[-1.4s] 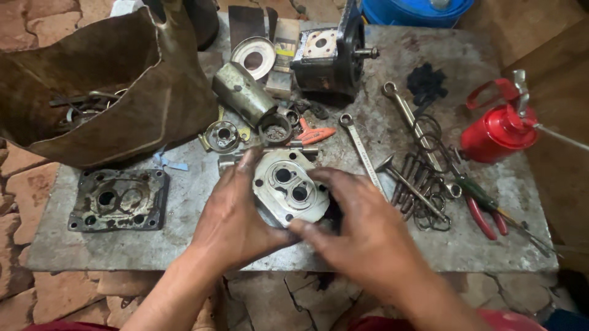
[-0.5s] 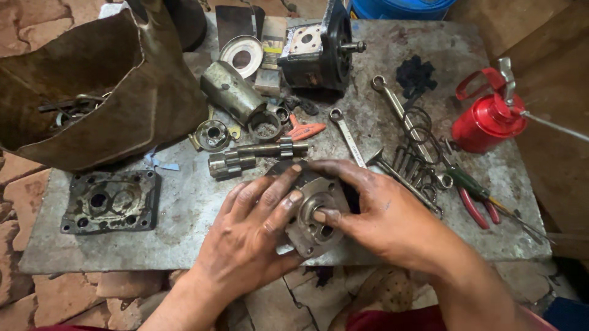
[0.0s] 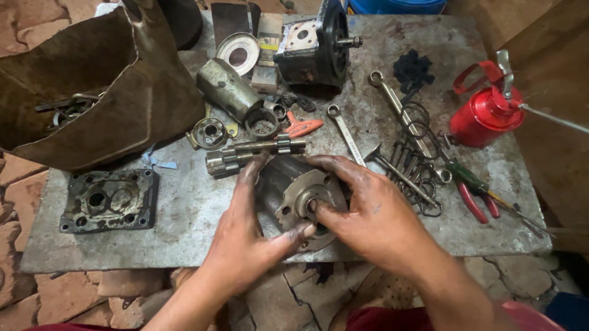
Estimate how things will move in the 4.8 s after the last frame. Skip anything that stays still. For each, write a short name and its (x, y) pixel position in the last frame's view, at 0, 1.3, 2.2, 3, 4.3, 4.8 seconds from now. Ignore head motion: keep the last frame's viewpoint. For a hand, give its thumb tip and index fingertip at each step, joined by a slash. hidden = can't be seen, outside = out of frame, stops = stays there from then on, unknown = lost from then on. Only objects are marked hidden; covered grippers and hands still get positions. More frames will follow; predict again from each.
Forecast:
metal gear pump housing: (296, 200) (258, 190) (265, 178) (261, 172) (266, 167) (259, 163)
steel engine valve: (399, 175) (391, 164) (361, 180) (346, 179) (335, 167) (336, 179)
left hand: (312, 233)/(263, 153) (264, 196)/(233, 158) (277, 193)/(240, 143) (280, 195)/(237, 142) (288, 198)/(238, 138) (279, 193)/(234, 134)
right hand: (316, 208)/(310, 162) (394, 167)/(413, 145) (391, 160)/(379, 159) (345, 173)/(329, 173) (338, 148)/(324, 161) (323, 163)/(319, 164)

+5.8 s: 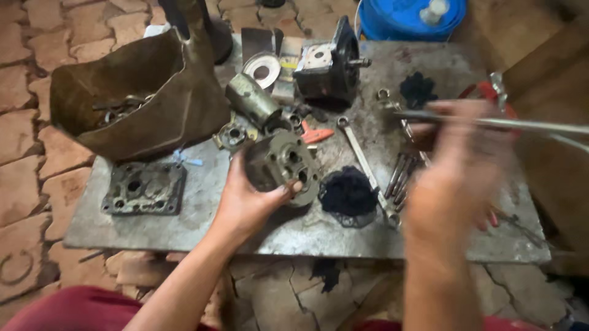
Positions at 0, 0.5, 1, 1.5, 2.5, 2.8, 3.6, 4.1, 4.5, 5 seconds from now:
metal gear pump housing: (282, 165) (276, 167) (297, 177) (300, 180) (275, 203) (269, 206) (267, 210) (271, 224) (257, 217) (259, 230)
steel engine valve: (479, 121) (434, 135) (362, 159) (368, 153) (349, 176) (336, 168) (293, 171) stops
left hand: (297, 188)/(259, 144) (288, 186)/(252, 144) (317, 207)/(277, 141) (316, 214)/(281, 145) (281, 235)/(278, 173) (237, 183)/(229, 163) (234, 193)/(249, 184) (237, 203)/(256, 197) (223, 197)/(242, 188) (222, 204)/(236, 196)
right hand: (472, 116)/(441, 117) (392, 137)/(379, 142) (376, 145)/(366, 155) (383, 143)/(367, 150) (367, 168)/(358, 170) (343, 177)/(341, 173) (296, 189)/(287, 174) (300, 210)/(288, 195) (288, 206)/(277, 193) (280, 208)/(268, 196)

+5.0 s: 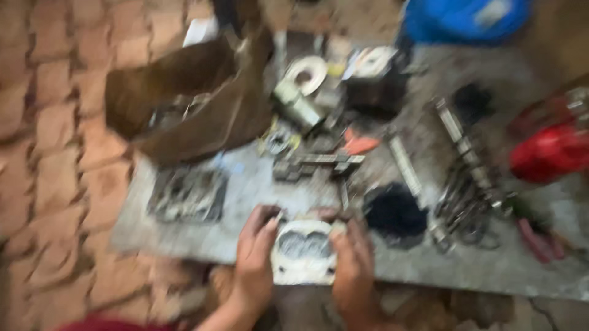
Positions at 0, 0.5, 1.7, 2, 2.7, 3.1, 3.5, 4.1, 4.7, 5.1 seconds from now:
metal gear pump housing: (304, 250) (309, 239) (300, 265) (350, 216) (354, 208) (316, 213) (313, 209) (296, 222) (301, 229) (291, 221)
square metal cover plate: (188, 195) (188, 195) (188, 195) (193, 193) (294, 232) (281, 241) (270, 228) (268, 244) (269, 245) (258, 241)
left hand: (266, 219)/(279, 210) (251, 167)/(319, 192) (263, 197)/(273, 197) (229, 212)/(149, 163) (313, 281)/(257, 193) (279, 270)/(250, 182) (278, 254)/(249, 177) (279, 262)/(248, 185) (279, 257)/(247, 182) (276, 255)/(244, 178)
right hand: (329, 228)/(315, 213) (324, 216)/(321, 175) (307, 274)/(315, 226) (398, 207)/(364, 196) (371, 213)/(375, 187) (297, 248)/(334, 199) (301, 245)/(339, 190) (285, 257)/(309, 191) (285, 258)/(298, 193) (282, 252)/(300, 177)

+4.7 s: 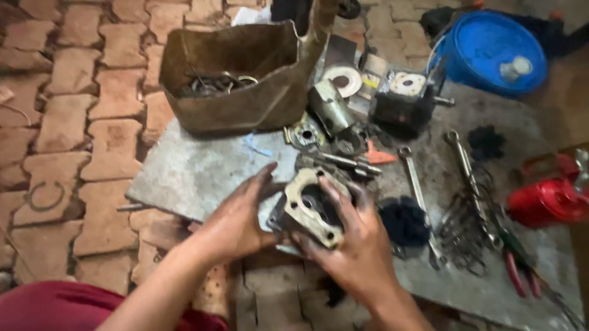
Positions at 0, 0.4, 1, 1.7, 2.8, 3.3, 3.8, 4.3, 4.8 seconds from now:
metal gear pump housing: (315, 210) (309, 199) (348, 216) (303, 207) (349, 219) (394, 197) (318, 216) (309, 212) (313, 194)
left hand: (280, 234)/(267, 157) (278, 232)/(265, 152) (314, 239)/(308, 152) (228, 130)/(245, 120) (331, 227)/(325, 168) (278, 148)/(279, 125) (252, 161)/(275, 159) (252, 155)/(278, 155) (251, 148)/(278, 148)
right hand: (292, 233)/(320, 175) (292, 226)/(328, 160) (392, 196)/(352, 186) (291, 242)/(319, 175) (391, 197)/(352, 190) (403, 230)/(427, 184) (300, 238)/(333, 181) (293, 236)/(327, 174) (296, 226)/(331, 168)

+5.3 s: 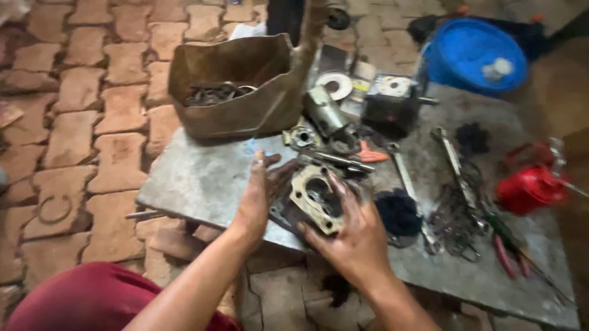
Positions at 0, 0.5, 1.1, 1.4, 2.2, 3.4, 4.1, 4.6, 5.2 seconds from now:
metal gear pump housing: (318, 200) (364, 204) (338, 198) (280, 181) (251, 168) (247, 162) stops
square metal cover plate: (281, 211) (281, 211) (281, 211) (281, 211) (281, 211) (295, 201) (293, 197) (310, 197) (305, 200)
black cleaning rag: (398, 214) (398, 214) (398, 214) (391, 212) (347, 211) (306, 180) (300, 180) (305, 213) (297, 202)
left hand: (253, 153)/(280, 152) (349, 211)/(344, 173) (316, 185)/(315, 166) (263, 166)/(252, 148) (237, 152)/(233, 148) (285, 238)/(262, 200) (291, 234)/(262, 198) (291, 234)/(259, 194) (289, 231)/(265, 193)
right hand: (303, 225)/(336, 172) (409, 188)/(369, 172) (384, 194)/(341, 194) (373, 214)/(389, 193) (348, 218)/(344, 202) (304, 206)/(304, 191) (300, 198)/(302, 185) (316, 214)/(313, 205) (301, 214)/(302, 200)

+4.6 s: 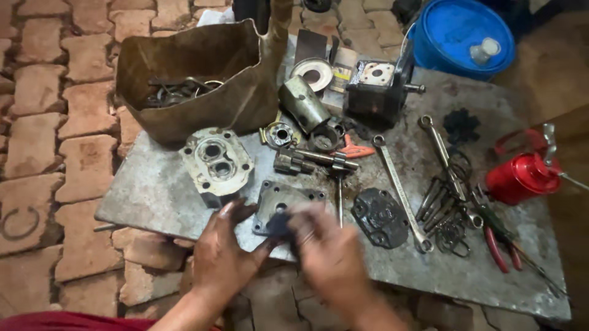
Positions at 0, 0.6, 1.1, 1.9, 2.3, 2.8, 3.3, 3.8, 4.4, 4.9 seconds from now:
square metal cover plate: (287, 210) (283, 214) (275, 212) (290, 212) (295, 215) (319, 217) (355, 221) (400, 211) (384, 175) (386, 214)
black cleaning rag: (283, 226) (274, 213) (288, 173) (275, 236) (296, 213) (296, 251) (398, 211) (378, 210) (351, 221) (374, 159)
left hand: (275, 240)/(237, 200) (273, 237)/(244, 197) (278, 238)/(245, 196) (269, 235)/(246, 196) (273, 237)/(247, 202) (276, 236)/(255, 199) (305, 234)/(315, 171) (330, 248)/(317, 179) (315, 168)/(356, 177) (319, 174)/(344, 178)
right hand: (300, 220)/(296, 210) (283, 221)/(283, 205) (299, 213)/(281, 187) (299, 239)/(276, 225) (303, 249)/(285, 230) (318, 260)/(297, 238) (413, 214)/(397, 191) (382, 216)/(377, 196) (342, 233)/(348, 211) (349, 180)/(352, 167)

